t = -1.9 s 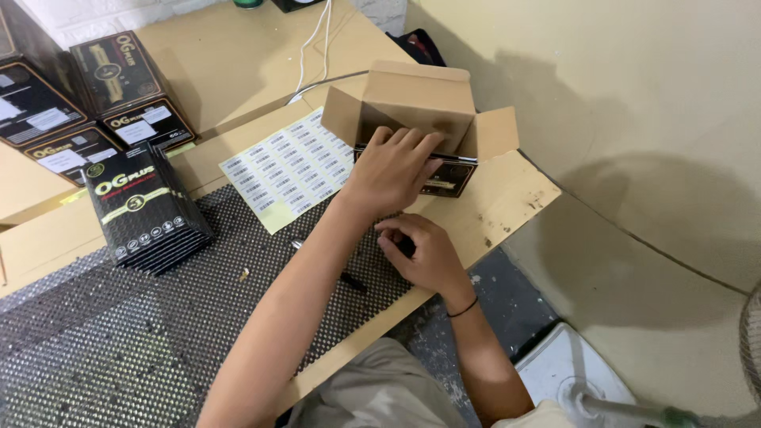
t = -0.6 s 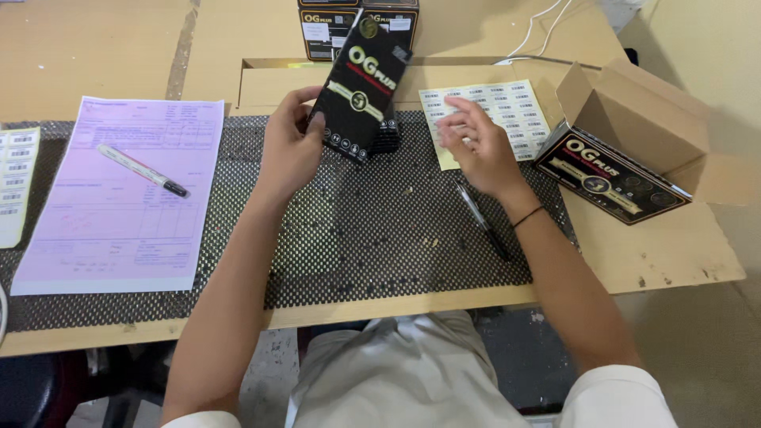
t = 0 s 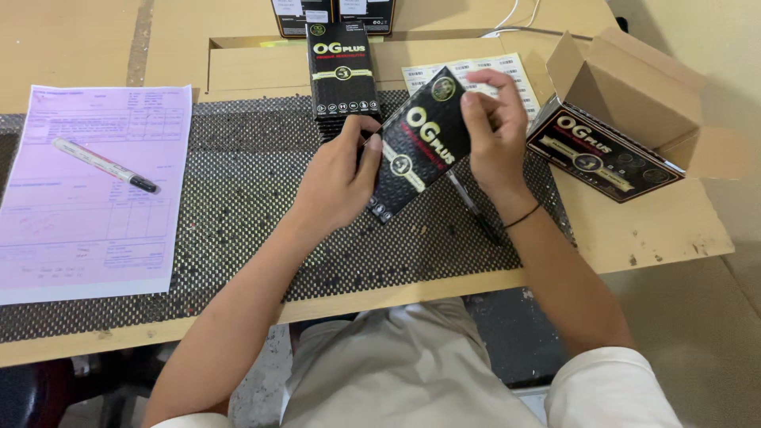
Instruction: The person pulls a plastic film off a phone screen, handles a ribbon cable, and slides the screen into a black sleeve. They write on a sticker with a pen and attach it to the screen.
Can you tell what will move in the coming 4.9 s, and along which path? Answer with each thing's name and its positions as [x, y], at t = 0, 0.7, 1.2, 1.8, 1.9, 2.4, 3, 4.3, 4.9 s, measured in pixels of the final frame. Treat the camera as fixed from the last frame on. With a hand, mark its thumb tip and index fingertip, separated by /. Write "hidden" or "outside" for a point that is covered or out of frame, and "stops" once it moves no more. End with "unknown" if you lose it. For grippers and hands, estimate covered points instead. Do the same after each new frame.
black OG Plus sleeve: [416, 145] [391, 175] [415, 189] [345, 209] stops
phone screen with ribbon cable: hidden hidden [501, 104] [381, 205] [383, 206] [398, 214] [357, 203] [397, 190] [386, 190]
left hand: [377, 139]/[378, 137] [401, 204]/[425, 134] [429, 217]/[410, 151] [376, 249]/[376, 220] [376, 251]/[379, 225] [375, 260]/[389, 229] [381, 261]/[356, 220] [391, 271]/[407, 286] [401, 269]/[407, 258]
right hand: [465, 97]/[467, 85] [428, 170]/[421, 166] [574, 48]/[558, 95] [386, 226]/[393, 160] [390, 227]/[392, 199] [420, 230]/[416, 230] [444, 364]/[414, 326] [419, 242]/[411, 237] [401, 243]/[397, 231]

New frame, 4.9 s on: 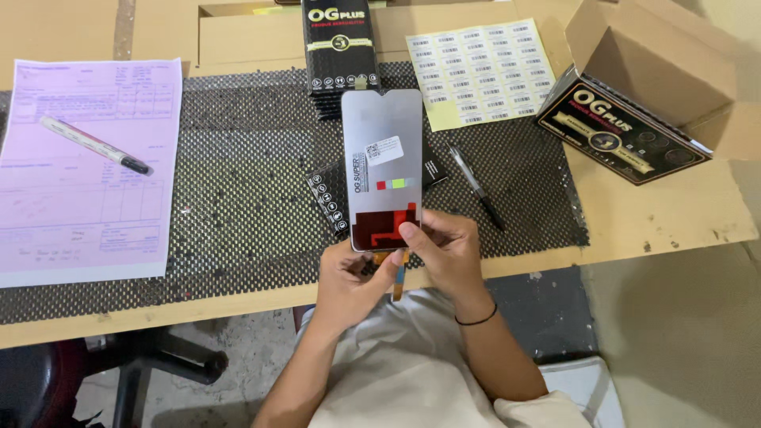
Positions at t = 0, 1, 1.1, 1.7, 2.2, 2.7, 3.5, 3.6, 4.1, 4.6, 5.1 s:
phone screen with ribbon cable: [384, 170] [379, 131] [390, 111] [408, 111] [399, 116] [393, 122] [379, 220] [379, 222] [381, 225] [371, 229] [414, 226]
clear printed plastic film: hidden hidden hidden hidden hidden hidden hidden hidden hidden [371, 229] [414, 226]
left hand: [399, 253]/[405, 242] [402, 249]/[404, 246] [405, 255]/[408, 246] [418, 302]/[418, 291] [433, 328]/[432, 307] [442, 327]/[435, 302] [396, 277]/[415, 272] [397, 281]/[418, 265] [390, 266]/[402, 241] [316, 252]/[315, 236] [385, 274]/[372, 248]
right hand: [400, 225]/[397, 213] [407, 193]/[405, 207] [411, 183]/[412, 202] [427, 164]/[418, 176] [424, 177]/[431, 214] [422, 179]/[436, 219] [426, 238]/[430, 268] [427, 243]/[428, 273] [421, 253]/[414, 278] [445, 203]/[446, 189] [484, 184]/[490, 183]

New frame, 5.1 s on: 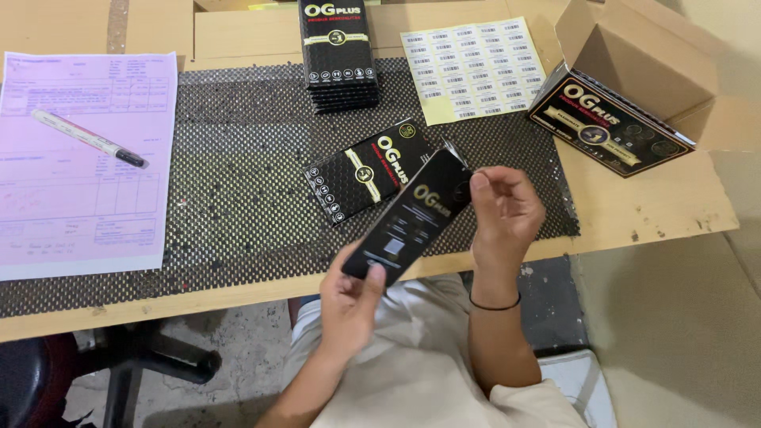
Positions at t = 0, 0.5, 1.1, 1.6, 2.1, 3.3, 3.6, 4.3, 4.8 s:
phone screen with ribbon cable: [410, 216] [401, 211] [370, 175] [376, 180] [369, 179] [366, 187] [364, 186] [348, 177] [385, 184]
clear printed plastic film: [410, 216] [400, 229] [430, 244] [442, 251] [436, 248] [426, 250] [425, 250] [371, 284] [431, 250]
left hand: [381, 264]/[369, 239] [395, 262]/[379, 241] [387, 249]/[356, 216] [390, 257]/[361, 224] [384, 253]/[357, 222] [384, 254]/[359, 228] [386, 250]/[359, 223] [385, 245]/[347, 219] [387, 258]/[365, 229]
right hand: [478, 174]/[484, 173] [416, 259]/[421, 261] [505, 251]/[510, 251] [523, 238]/[525, 236] [515, 228]/[519, 226] [496, 226]/[499, 226] [496, 226]/[498, 225] [398, 347]/[407, 354] [496, 256]/[507, 253]

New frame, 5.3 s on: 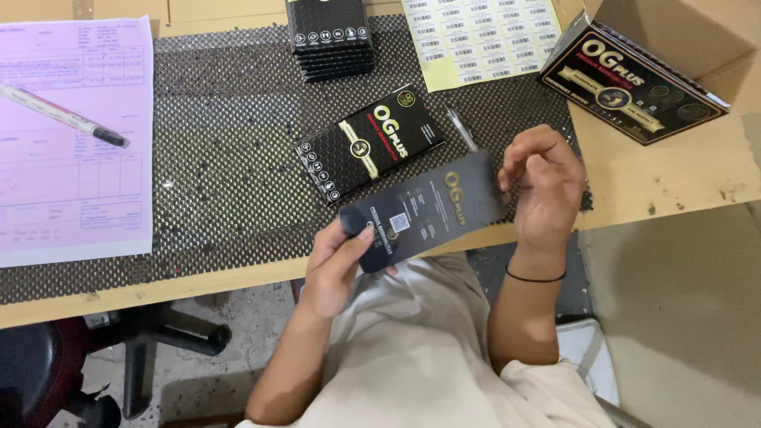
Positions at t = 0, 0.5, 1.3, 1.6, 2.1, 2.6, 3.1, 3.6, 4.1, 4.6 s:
phone screen with ribbon cable: [420, 214] [412, 238] [420, 240] [433, 234] [418, 233] [423, 243] [421, 242] [417, 237] [415, 227] [397, 199]
clear printed plastic film: [426, 212] [417, 239] [423, 238] [435, 222] [421, 213] [422, 235] [426, 221] [422, 211] [420, 222] [403, 195]
left hand: [370, 234]/[383, 225] [347, 228]/[358, 214] [374, 233]/[392, 255] [381, 238]/[397, 259] [362, 211]/[358, 249] [345, 229]/[351, 258] [346, 231]/[346, 264] [346, 222]/[335, 260] [353, 223]/[360, 257] [344, 212]/[365, 244]
right hand: [532, 156]/[514, 157] [497, 247]/[492, 241] [481, 234]/[484, 231] [499, 177]/[499, 176] [495, 176]/[492, 173] [516, 233]/[513, 222] [511, 190]/[503, 187] [506, 181]/[503, 177] [497, 200]/[500, 191] [519, 215]/[508, 174]

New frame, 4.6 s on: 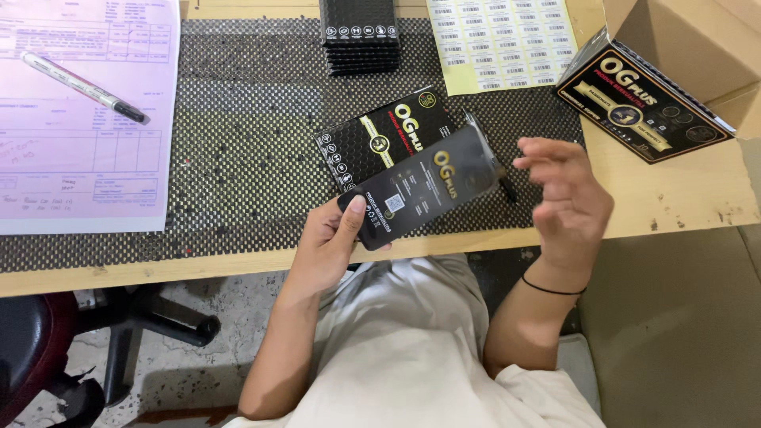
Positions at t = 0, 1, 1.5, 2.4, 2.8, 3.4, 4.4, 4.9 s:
phone screen with ribbon cable: [416, 190] [413, 166] [409, 164] [418, 175] [411, 161] [415, 170] [420, 192] [456, 242]
clear printed plastic film: [422, 187] [421, 229] [448, 214] [433, 181] [411, 161] [415, 170] [420, 192] [456, 242]
left hand: [363, 200]/[381, 233] [373, 220]/[371, 199] [389, 231]/[380, 183] [392, 230]/[389, 196] [382, 218]/[381, 192] [383, 208]/[388, 191] [373, 226]/[381, 210] [358, 221]/[408, 215]
right hand: [538, 212]/[527, 173] [501, 241]/[499, 233] [515, 196]/[512, 190] [524, 155]/[521, 158] [430, 236]/[421, 228] [418, 215]/[402, 202] [531, 198]/[544, 154] [517, 245]/[514, 243]

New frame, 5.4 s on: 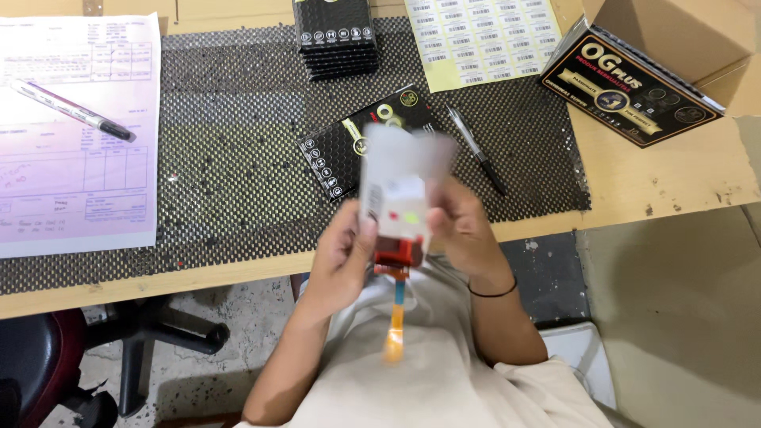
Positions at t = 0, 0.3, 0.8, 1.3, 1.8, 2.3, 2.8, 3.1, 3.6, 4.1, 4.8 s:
phone screen with ribbon cable: [402, 196] [384, 179] [385, 174] [393, 160] [394, 157] [383, 158] [416, 116] [445, 87] [414, 121] [397, 154] [385, 158]
left hand: [363, 222]/[386, 210] [396, 232]/[376, 190] [422, 265]/[358, 201] [414, 262]/[419, 277] [391, 255]/[413, 283] [414, 258]/[417, 261] [417, 261]/[426, 243] [426, 279]/[417, 241] [444, 322]/[446, 313] [447, 315]/[441, 289] [408, 243]/[435, 228]
right hand: [431, 209]/[418, 214] [401, 216]/[395, 221] [416, 215]/[411, 229] [422, 202]/[420, 224] [413, 205]/[411, 231] [409, 206]/[406, 228] [435, 168]/[433, 194] [463, 125]/[454, 154] [432, 157]/[426, 182] [412, 181]/[414, 214] [413, 183]/[434, 219]

